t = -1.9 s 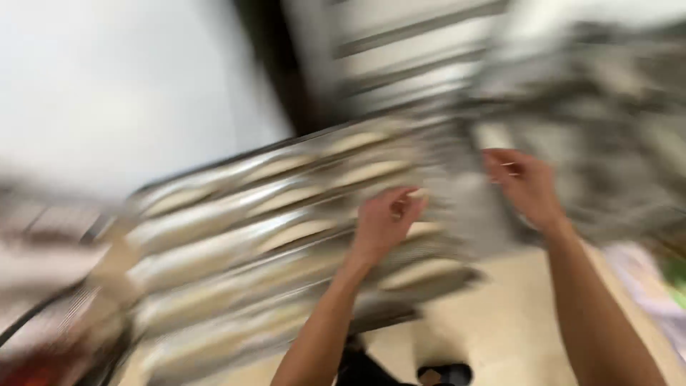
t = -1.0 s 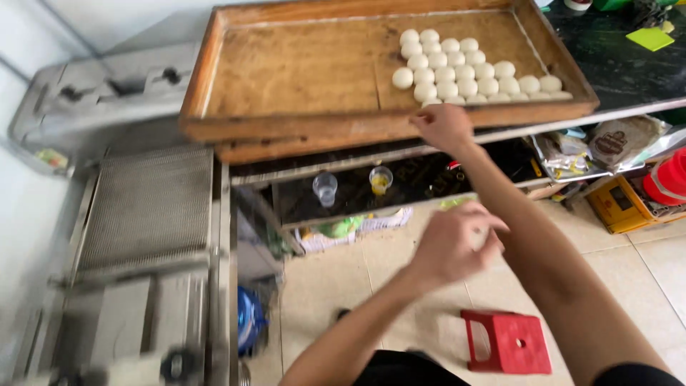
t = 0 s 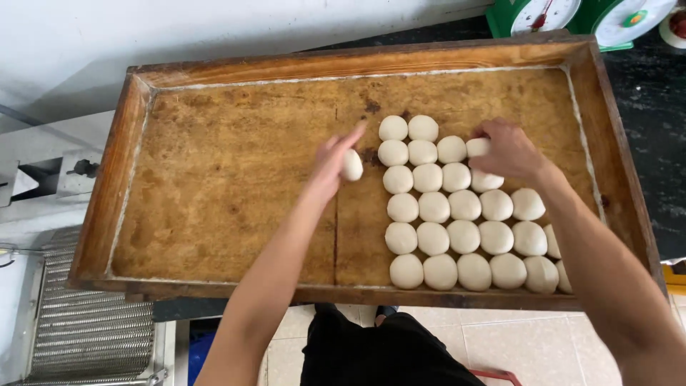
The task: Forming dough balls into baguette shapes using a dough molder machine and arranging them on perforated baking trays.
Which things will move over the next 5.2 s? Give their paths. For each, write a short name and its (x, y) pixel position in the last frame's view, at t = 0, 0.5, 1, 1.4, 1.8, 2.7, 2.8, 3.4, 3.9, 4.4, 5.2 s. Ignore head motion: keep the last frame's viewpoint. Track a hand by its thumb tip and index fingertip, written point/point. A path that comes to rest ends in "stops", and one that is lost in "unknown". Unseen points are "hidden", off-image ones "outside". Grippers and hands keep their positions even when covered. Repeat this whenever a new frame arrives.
round dough ball: (352, 165) (193, 204) (7, 249) (9, 239) (27, 227) outside hidden hidden hidden hidden hidden
round dough ball: (478, 148) (485, 110) (38, 173) (7, 192) hidden hidden hidden hidden hidden hidden hidden
round dough ball: (393, 129) (372, 131) (2, 218) (12, 221) outside hidden hidden hidden hidden hidden hidden
round dough ball: (393, 152) (393, 152) hidden hidden hidden hidden hidden (382, 149) (293, 171) (184, 197) (46, 209)
round dough ball: (423, 129) (423, 129) (423, 129) (423, 129) (423, 129) (423, 129) (423, 129) (423, 129) (407, 102) (234, 101) outside
round dough ball: (398, 179) (398, 179) (398, 179) (398, 179) (398, 179) (398, 179) (398, 179) (398, 179) (381, 173) (202, 168) (14, 192)
left hand: (365, 135)/(353, 136) (368, 147)/(366, 119) (2, 220)/(23, 205) outside/(17, 212) (11, 225)/(40, 206) (23, 199)/(47, 179) (73, 179)/(77, 154) (387, 159)/(377, 150) (379, 165)/(376, 155) (188, 182)/(187, 158) (5, 206)/(29, 189)
right hand: (474, 160)/(477, 135) (494, 101)/(479, 104) (38, 179)/(35, 157) (3, 182)/(14, 176) outside (57, 109)/(63, 90) (103, 93)/(113, 77) (415, 128)/(429, 113) (398, 109)/(410, 88) (237, 89)/(233, 89) outside

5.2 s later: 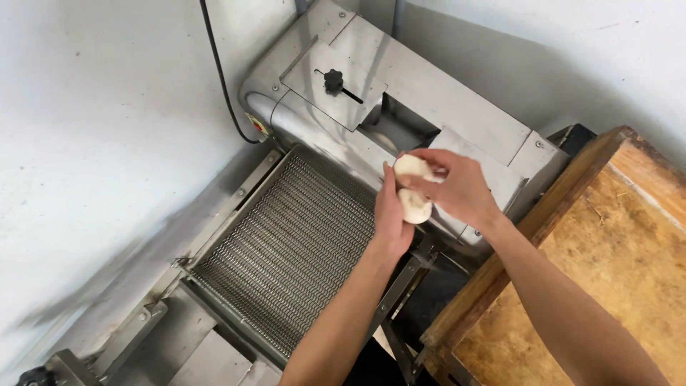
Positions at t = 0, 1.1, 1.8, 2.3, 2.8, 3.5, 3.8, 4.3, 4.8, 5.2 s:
left hand: (383, 169)/(407, 163) (284, 264)/(311, 245) outside outside outside outside outside outside outside outside
right hand: (404, 176)/(407, 153) (549, 178)/(560, 152) outside outside outside outside outside outside outside outside

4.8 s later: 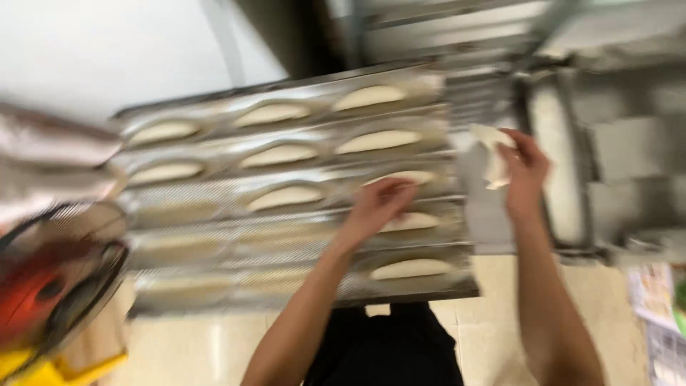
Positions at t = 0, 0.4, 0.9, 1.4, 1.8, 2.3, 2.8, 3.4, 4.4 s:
baguette-shaped dough piece: (494, 143) (298, 231) (283, 236) stops
baguette-shaped dough piece: hidden hidden (519, 156) (528, 158) (424, 212) (302, 276) (291, 278) stops
baguette-shaped dough piece: hidden hidden hidden (509, 161) (509, 161) (509, 161) (505, 154) (418, 166) (165, 210)
left hand: (407, 190)/(409, 181) (279, 224)/(290, 221) (265, 226)/(255, 223) (390, 227)/(386, 218) (385, 220)/(393, 206) (275, 277)/(269, 272) (309, 248)/(306, 240) (378, 185)/(377, 161) (149, 196)/(142, 194)
right hand: (497, 148)/(499, 134) (307, 241)/(299, 220) (502, 169)/(497, 167) (523, 162)/(550, 156) (447, 233)/(437, 207) (325, 287)/(322, 267) (500, 162)/(522, 156) (435, 180)/(432, 159) (439, 135)/(440, 123)

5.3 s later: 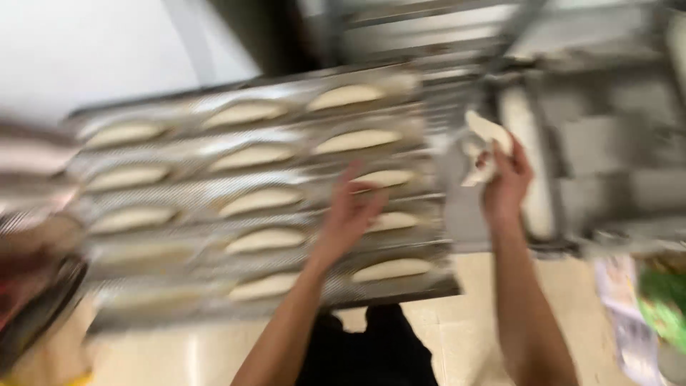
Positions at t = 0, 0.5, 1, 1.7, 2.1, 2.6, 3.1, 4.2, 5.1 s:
baguette-shaped dough piece: (489, 132) (170, 264) (134, 264) (134, 264) (134, 264) (134, 264) (134, 264) hidden hidden
baguette-shaped dough piece: (475, 166) (475, 166) (475, 166) (477, 163) (298, 237) (118, 325) (112, 338) hidden hidden
left hand: (379, 198)/(359, 160) (147, 260)/(162, 253) (102, 254)/(85, 249) (317, 239)/(317, 218) (279, 245)/(295, 219) (120, 300)/(122, 296) (92, 354)/(97, 344) outside outside
right hand: (492, 148)/(499, 129) (165, 286)/(156, 264) (260, 219)/(259, 204) (483, 160)/(478, 159) (340, 242)/(332, 216) (134, 336)/(123, 318) (224, 261)/(225, 246) outside outside

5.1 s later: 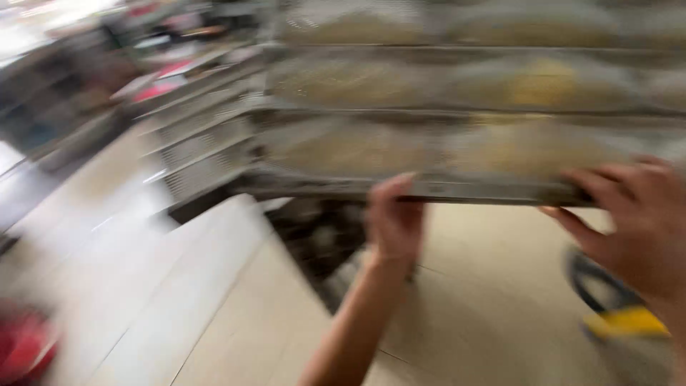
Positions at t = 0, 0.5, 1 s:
perforated metal baguette tray: (482, 86) outside outside
left hand: (395, 185)/(402, 188) outside outside
right hand: (547, 219)/(571, 181) outside outside

